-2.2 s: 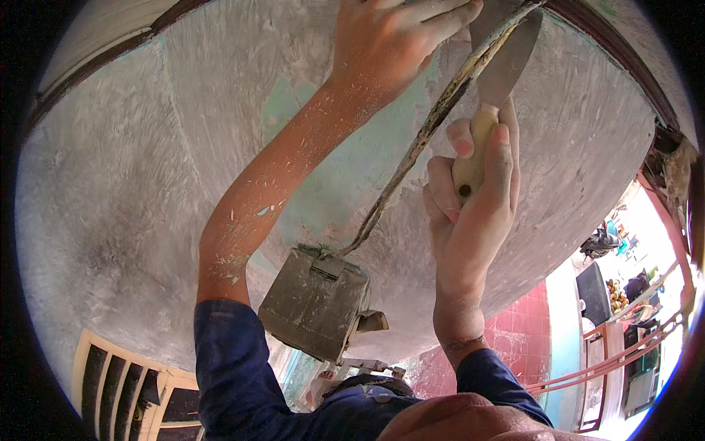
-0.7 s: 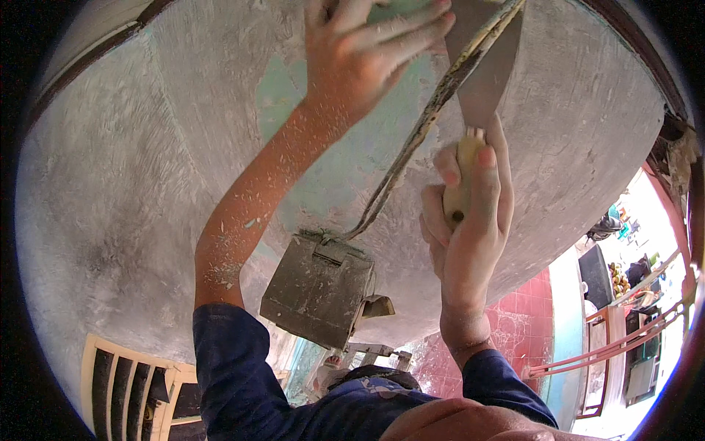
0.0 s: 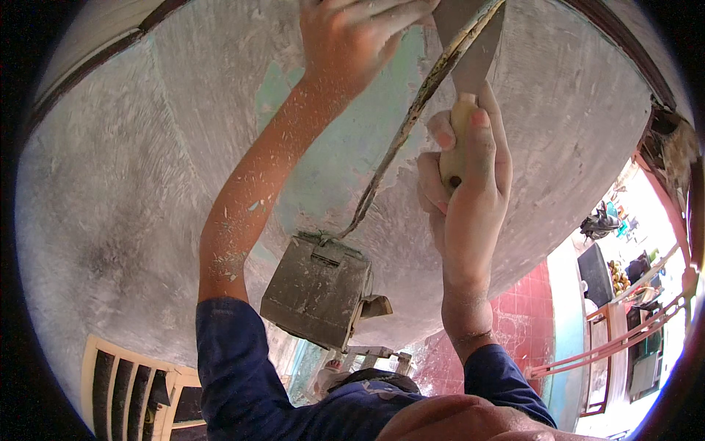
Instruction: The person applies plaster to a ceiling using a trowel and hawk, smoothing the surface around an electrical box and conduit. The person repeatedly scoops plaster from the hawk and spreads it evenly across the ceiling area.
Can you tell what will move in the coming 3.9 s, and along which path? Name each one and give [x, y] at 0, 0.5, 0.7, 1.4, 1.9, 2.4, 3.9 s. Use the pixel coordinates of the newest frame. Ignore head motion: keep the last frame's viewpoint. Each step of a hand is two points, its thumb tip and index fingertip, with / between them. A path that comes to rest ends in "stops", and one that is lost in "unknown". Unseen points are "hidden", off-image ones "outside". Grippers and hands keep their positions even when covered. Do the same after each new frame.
metal putty knife with cream handle: [468, 79] [474, 81] [453, 176] [463, 107] [461, 144] [457, 168] [454, 120]
left hand: [409, 21]/[430, 2] [407, 23]/[434, 9] [407, 105]/[423, 93] [406, 44]/[425, 31] [398, 76]/[417, 71] [412, 108]/[418, 96] [406, 48]/[407, 37]
right hand: [490, 116]/[468, 83] [492, 123]/[471, 88] [466, 207]/[455, 165] [485, 142]/[461, 107] [472, 180]/[458, 142] [466, 208]/[454, 170] [468, 154]/[452, 117]

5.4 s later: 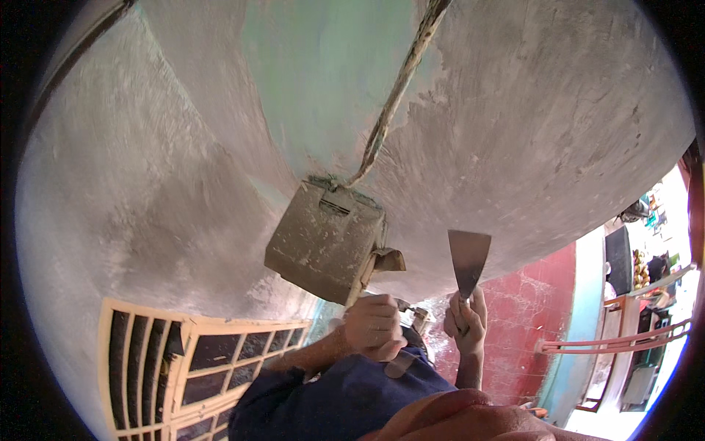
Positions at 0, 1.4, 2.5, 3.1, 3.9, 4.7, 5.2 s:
metal putty knife with cream handle: [467, 281] [443, 181] [465, 186] [459, 147] [456, 186] [450, 182] [444, 154]
left hand: [402, 334]/[398, 338] [376, 240]/[427, 190] [424, 253]/[436, 206] [441, 253]/[441, 225] [464, 274]/[445, 240] [409, 237]/[459, 221] [411, 245]/[442, 219]
right hand: [469, 303]/[460, 281] [440, 154]/[435, 148] [453, 139]/[466, 139] [447, 108]/[472, 108] [457, 130]/[475, 128] [448, 133]/[464, 125] [448, 115]/[465, 119]

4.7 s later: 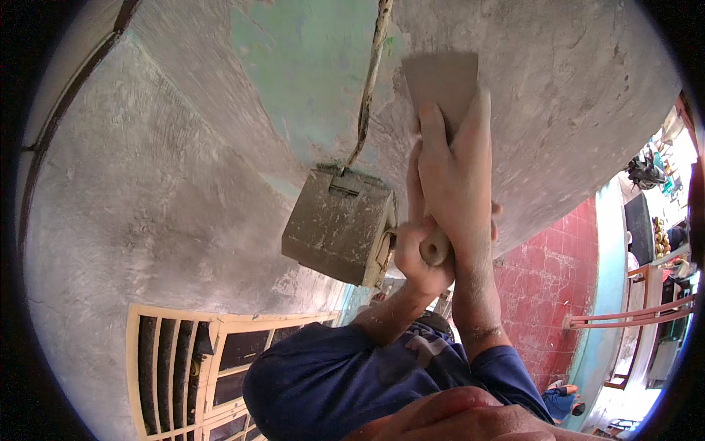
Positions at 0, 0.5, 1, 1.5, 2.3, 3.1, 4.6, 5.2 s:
metal putty knife with cream handle: [441, 149] [429, 122] [428, 135] [428, 140] [437, 155] [436, 147] [439, 73] [461, 79]
left hand: [408, 207]/[458, 189] [410, 214]/[440, 187] [394, 199]/[442, 167] [449, 235]/[441, 193] [440, 235]/[448, 202] [468, 227]/[444, 181] [410, 132]/[419, 59] [436, 128]/[443, 64]
right hand: [429, 102]/[446, 93] [425, 84]/[445, 87] [418, 86]/[438, 85] [420, 100]/[440, 102] [424, 97]/[444, 98] [426, 99]/[441, 96] [408, 12]/[418, 9] [417, 7]/[425, 0]

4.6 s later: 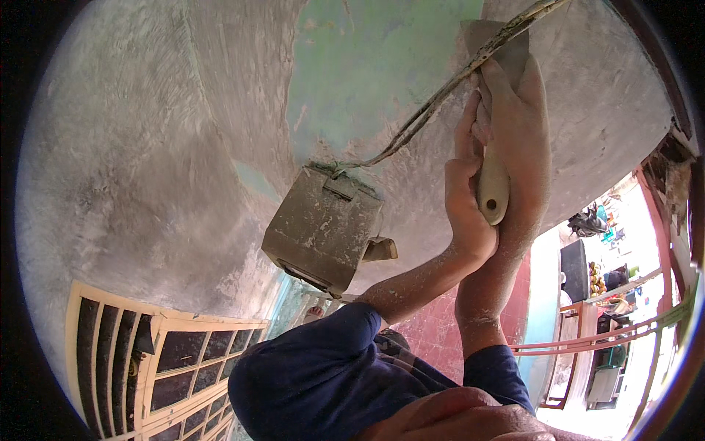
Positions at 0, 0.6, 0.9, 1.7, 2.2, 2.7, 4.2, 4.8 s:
metal putty knife with cream handle: [495, 119] [507, 128] [505, 119] [516, 97] [454, 269] [445, 285] [428, 237] [421, 230]
left hand: [472, 155]/[477, 102] [486, 157]/[492, 112] [485, 146]/[490, 97] [488, 138]/[482, 100] [447, 303]/[444, 280] [435, 310]/[437, 316] [422, 252]/[439, 247] [417, 251]/[435, 244]
right hand: [493, 70]/[489, 66] [502, 70]/[498, 63] [498, 64]/[491, 61] [485, 72]/[481, 71] [446, 258]/[455, 248] [452, 276]/[437, 266] [410, 213]/[417, 206] [398, 207]/[406, 204]

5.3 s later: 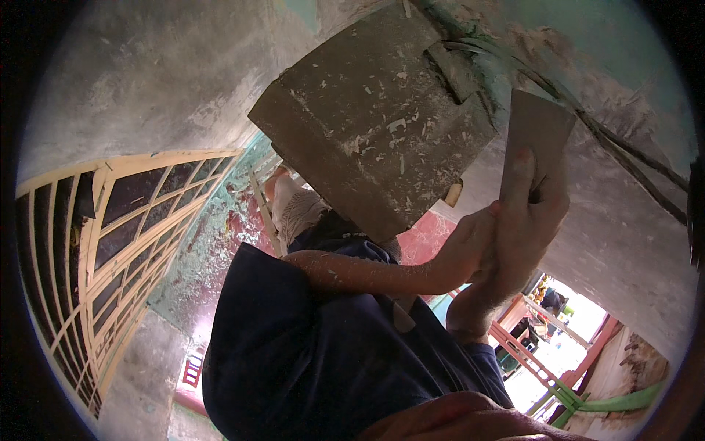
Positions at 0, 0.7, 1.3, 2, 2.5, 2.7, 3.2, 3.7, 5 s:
metal putty knife with cream handle: [521, 185] [516, 200] [511, 166] [524, 169] [516, 143] [512, 161] [494, 145] [504, 168] [492, 144]
left hand: [488, 209]/[505, 223] [486, 207]/[501, 232] [479, 186]/[504, 209] [491, 173]/[504, 211] [488, 156]/[523, 177] [486, 168]/[521, 183] [473, 156]/[510, 163] [479, 175]/[515, 203] [469, 159]/[509, 168]
right hand: [524, 152]/[523, 153] [521, 159]/[524, 154] [515, 130]/[517, 128] [528, 129]/[529, 134] [522, 102]/[529, 97] [517, 119]/[525, 111] [499, 107]/[508, 99] [512, 130]/[519, 120] [493, 100]/[506, 90]

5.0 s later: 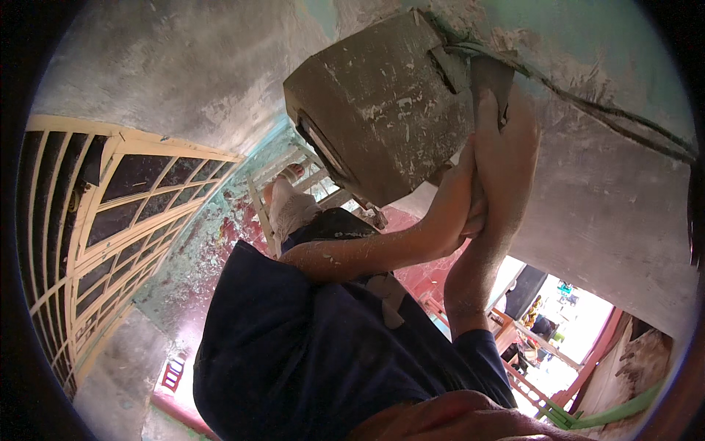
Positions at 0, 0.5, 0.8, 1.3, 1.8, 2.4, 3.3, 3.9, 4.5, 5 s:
metal putty knife with cream handle: [488, 132] [522, 190] [533, 223] [496, 158] [500, 135] [491, 144] [498, 149] [469, 148] [419, 161] [445, 170]
left hand: [469, 146]/[504, 159] [505, 206]/[511, 230] [474, 300]/[479, 278] [342, 203]/[322, 168] [365, 198]/[319, 97] [370, 202]/[316, 91] [372, 202]/[318, 91] [373, 202]/[320, 90] [291, 160]/[258, 93] [277, 123]/[255, 77]
right hand: [488, 91]/[500, 88] [517, 160]/[515, 157] [526, 214]/[514, 216] [495, 171]/[496, 161] [504, 156]/[508, 143] [494, 166]/[497, 154] [500, 172]/[503, 155] [473, 174]/[473, 152] [421, 195]/[420, 158] [445, 209]/[445, 181]

